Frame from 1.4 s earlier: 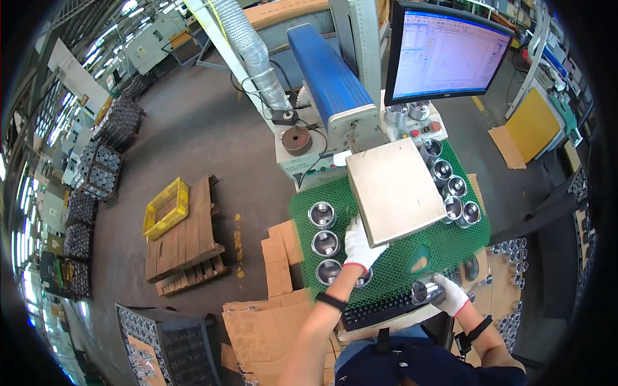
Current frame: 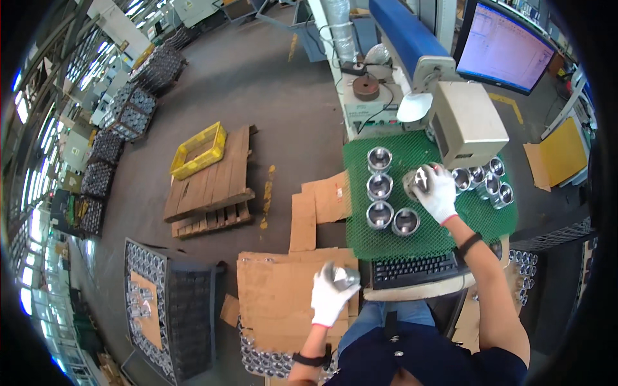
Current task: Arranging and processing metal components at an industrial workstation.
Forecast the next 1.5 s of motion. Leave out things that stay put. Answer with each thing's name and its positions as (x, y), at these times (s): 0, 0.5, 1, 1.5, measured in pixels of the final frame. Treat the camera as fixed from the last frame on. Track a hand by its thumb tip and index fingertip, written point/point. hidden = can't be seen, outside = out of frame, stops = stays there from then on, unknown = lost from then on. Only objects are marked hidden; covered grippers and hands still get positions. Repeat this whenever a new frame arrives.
shiny metal piston: (345, 278) (384, 287) (389, 249) (379, 243)
left hand: (358, 286)/(329, 263) (385, 285)/(377, 267) (373, 249)/(392, 252) (362, 250)/(378, 253)
right hand: (417, 187)/(426, 169) (406, 295)/(407, 273) (396, 248)/(401, 247) (384, 241)/(383, 218)

